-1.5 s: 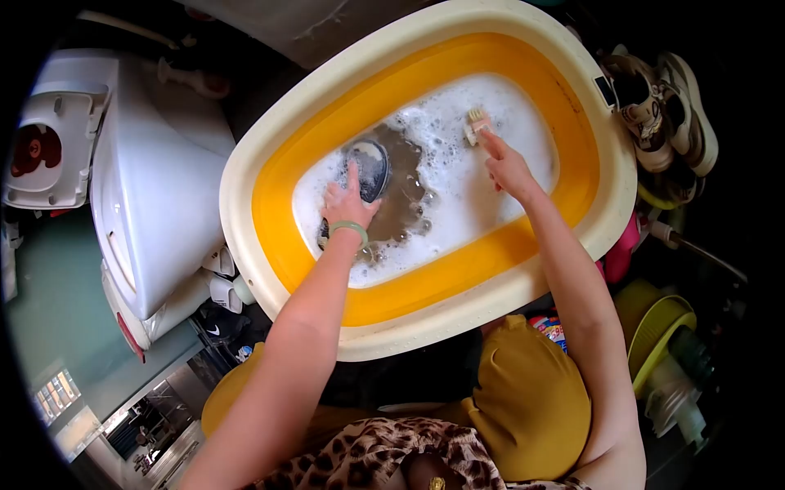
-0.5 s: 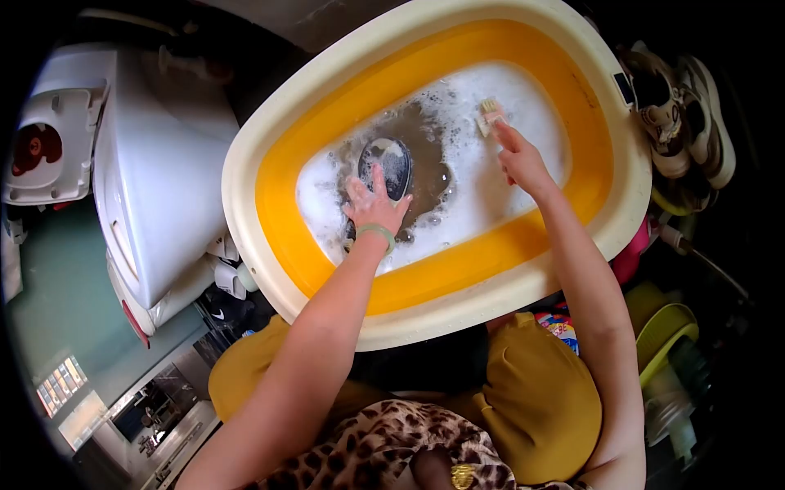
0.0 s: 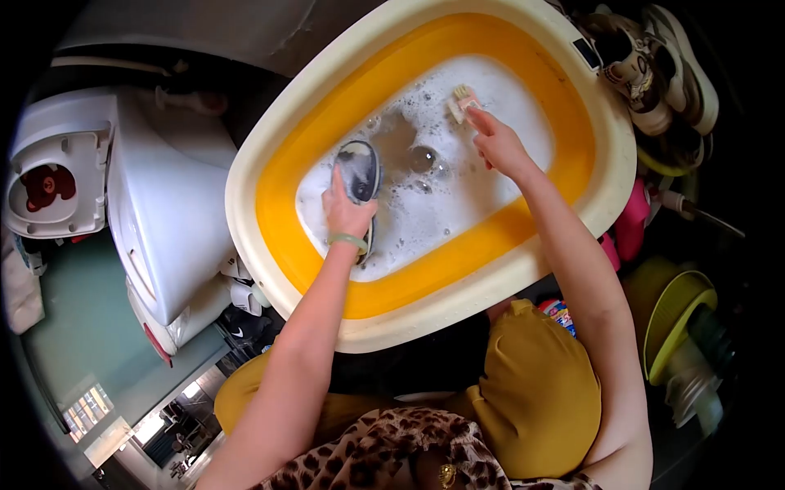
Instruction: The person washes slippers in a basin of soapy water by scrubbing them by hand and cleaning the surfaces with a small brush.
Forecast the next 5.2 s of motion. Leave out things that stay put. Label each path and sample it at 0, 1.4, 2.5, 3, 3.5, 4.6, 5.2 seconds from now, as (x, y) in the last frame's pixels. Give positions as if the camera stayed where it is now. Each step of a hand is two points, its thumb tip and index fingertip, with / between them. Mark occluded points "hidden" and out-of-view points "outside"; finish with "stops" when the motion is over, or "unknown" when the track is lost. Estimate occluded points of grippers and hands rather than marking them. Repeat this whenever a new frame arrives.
gray fuzzy slipper with dark sole: (357, 190) (320, 188) (342, 183) (371, 183) (373, 187) (310, 223) (321, 235)
small pink scrub brush: (467, 108) (472, 103) (478, 96) (479, 98) (482, 106) (391, 334) (391, 334)
left hand: (364, 184)/(327, 144) (341, 184)/(287, 149) (356, 184)/(307, 144) (385, 185)/(357, 147) (371, 189)/(347, 148) (308, 239)/(204, 170) (211, 159)/(233, 157)
right hand: (467, 120)/(459, 92) (469, 113)/(462, 86) (472, 107)/(468, 83) (478, 111)/(469, 84) (474, 115)/(469, 94) (242, 186)/(260, 132) (232, 201)/(226, 145)

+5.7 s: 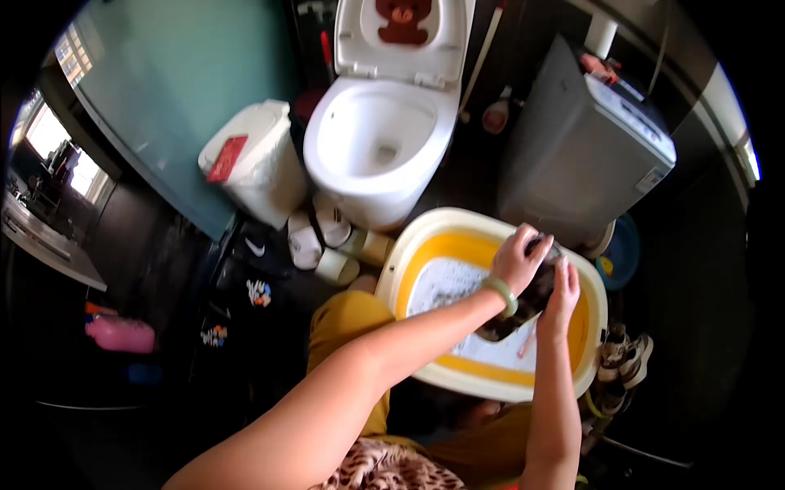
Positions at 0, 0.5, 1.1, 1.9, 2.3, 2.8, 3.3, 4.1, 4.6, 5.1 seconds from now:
gray fuzzy slipper with dark sole: (521, 298) (513, 299) (506, 310) (502, 318) (502, 319) (510, 317) (520, 294) stops
left hand: (539, 222)/(524, 222) (522, 211)/(508, 235) (517, 215)/(508, 234) (518, 224)/(515, 238) (522, 231)/(520, 236) (542, 240)/(523, 240) (534, 213)/(524, 218) (523, 217)/(508, 234) (520, 213)/(513, 233) (522, 211)/(518, 232)
right hand: (553, 245)/(545, 241) (542, 239)/(531, 239) (542, 237)/(526, 253) (548, 244)/(531, 257) (552, 246)/(533, 244) (553, 247)/(535, 250) (546, 253)/(536, 247) (544, 245)/(528, 243) stops

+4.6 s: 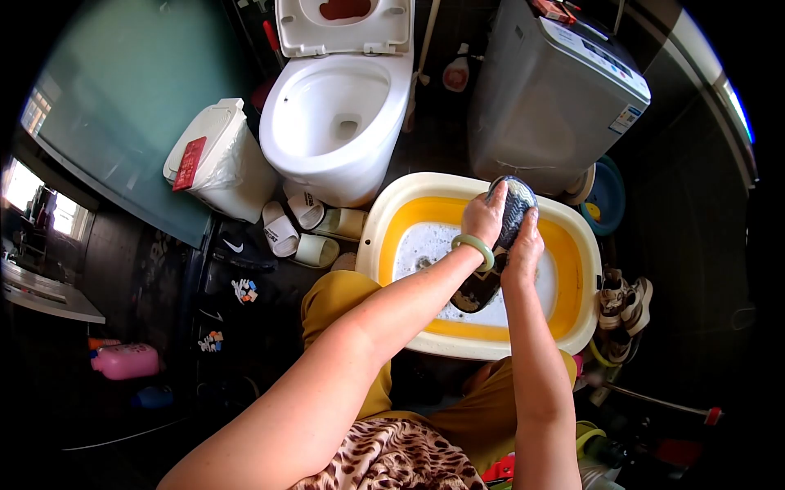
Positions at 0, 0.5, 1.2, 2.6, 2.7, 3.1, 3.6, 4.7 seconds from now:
gray fuzzy slipper with dark sole: (500, 243) (500, 242) (510, 221) (511, 214) (509, 215) (515, 215) (528, 188) (514, 183)
right hand: (524, 192)/(504, 190) (527, 189)/(505, 187) (512, 198)/(507, 192) (516, 184)/(507, 184) (516, 185)/(508, 183) (529, 185)/(520, 182) (536, 192)/(523, 188) (531, 188)/(502, 189)

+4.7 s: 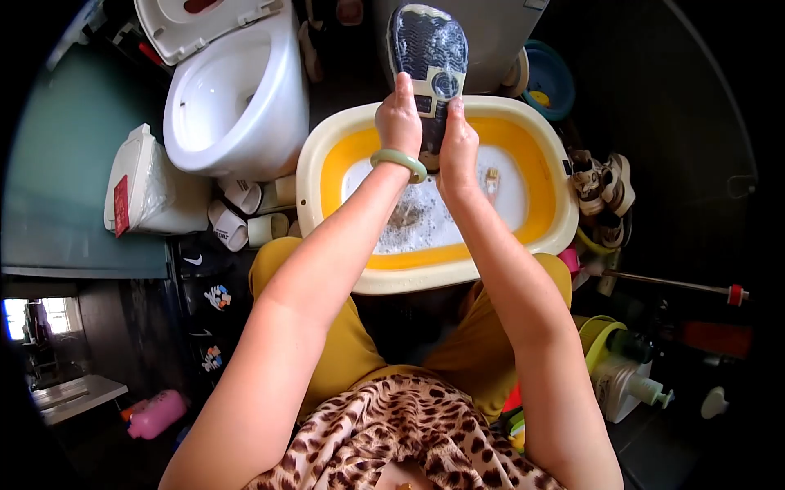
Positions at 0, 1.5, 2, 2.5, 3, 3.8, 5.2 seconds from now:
gray fuzzy slipper with dark sole: (429, 80) (434, 61) (451, 72) (450, 82) (468, 84) (421, 80) (459, 139)
left hand: (392, 53)/(409, 77) (404, 58)/(412, 75) (418, 66)/(423, 85) (415, 74)/(421, 89) (420, 77)/(422, 98) (382, 60)/(394, 77) (436, 122)/(411, 81)
right hand: (449, 78)/(420, 92) (442, 87)/(428, 95) (449, 102)/(435, 107) (430, 147)/(427, 140) (417, 155)/(417, 157) (441, 153)/(444, 138) (451, 160)/(438, 137)

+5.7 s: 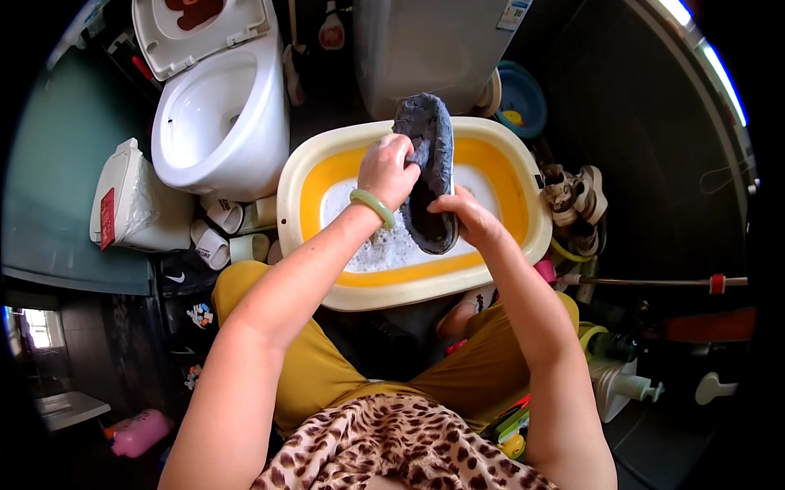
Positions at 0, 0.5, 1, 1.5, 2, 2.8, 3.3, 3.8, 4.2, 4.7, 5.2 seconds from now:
gray fuzzy slipper with dark sole: (427, 171) (411, 170) (402, 178) (404, 173) (396, 184) hidden hidden hidden hidden hidden hidden
left hand: (401, 140)/(396, 130) (386, 122)/(366, 110) (375, 132)/(368, 128) (368, 121)/(367, 119) (341, 89)/(373, 97) (367, 146)/(369, 152) (381, 133)/(383, 137) (405, 150)/(404, 145) (427, 137)/(421, 127) (396, 73)/(406, 81) (432, 132)/(419, 127)
right hand: (423, 180)/(413, 167) (423, 166)/(423, 158) (421, 202)/(423, 173) (416, 180)/(411, 170) (439, 210)/(406, 177) (584, 209)/(589, 208) (536, 145)/(531, 136) (390, 210)/(381, 189) (373, 190)/(371, 179) (379, 162)/(350, 156) (402, 135)/(386, 132)

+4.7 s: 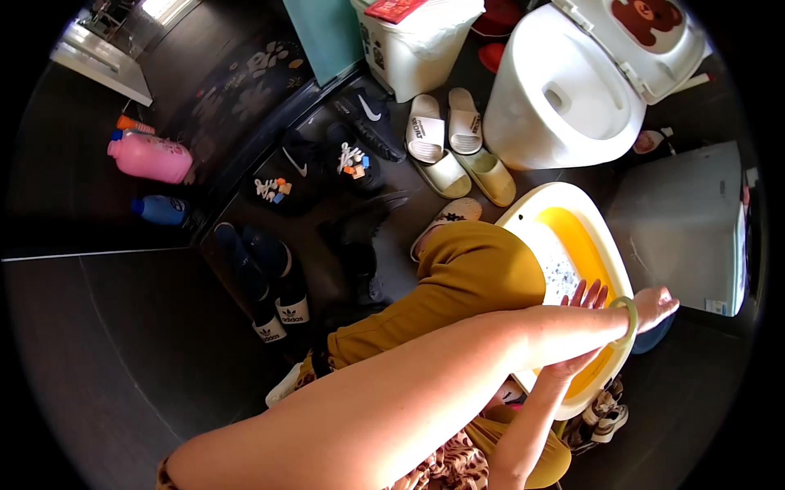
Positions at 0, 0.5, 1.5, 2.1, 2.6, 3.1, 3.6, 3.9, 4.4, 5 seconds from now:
pair of blue slippers with white soles: (254, 257) (254, 257) (254, 257) (254, 257) (248, 257) (257, 260) (667, 323) (584, 355) (550, 353) (538, 333)
left hand: (664, 291)/(655, 291) (626, 325)/(623, 308) (618, 310)/(616, 303) (326, 122)/(327, 105) (251, 221)/(236, 204) (254, 152)/(246, 136) (683, 201)/(680, 166) (608, 338)/(611, 324) (553, 323)/(571, 290) (533, 297)/(534, 275)
right hand: (604, 309)/(592, 272) (616, 301)/(613, 285) (565, 320)/(564, 311) (563, 309)/(560, 298) (551, 320)/(549, 311) (555, 321)/(552, 311) (643, 370)/(647, 319) (612, 351)/(600, 324) (573, 360)/(570, 326) (573, 344)/(563, 318)

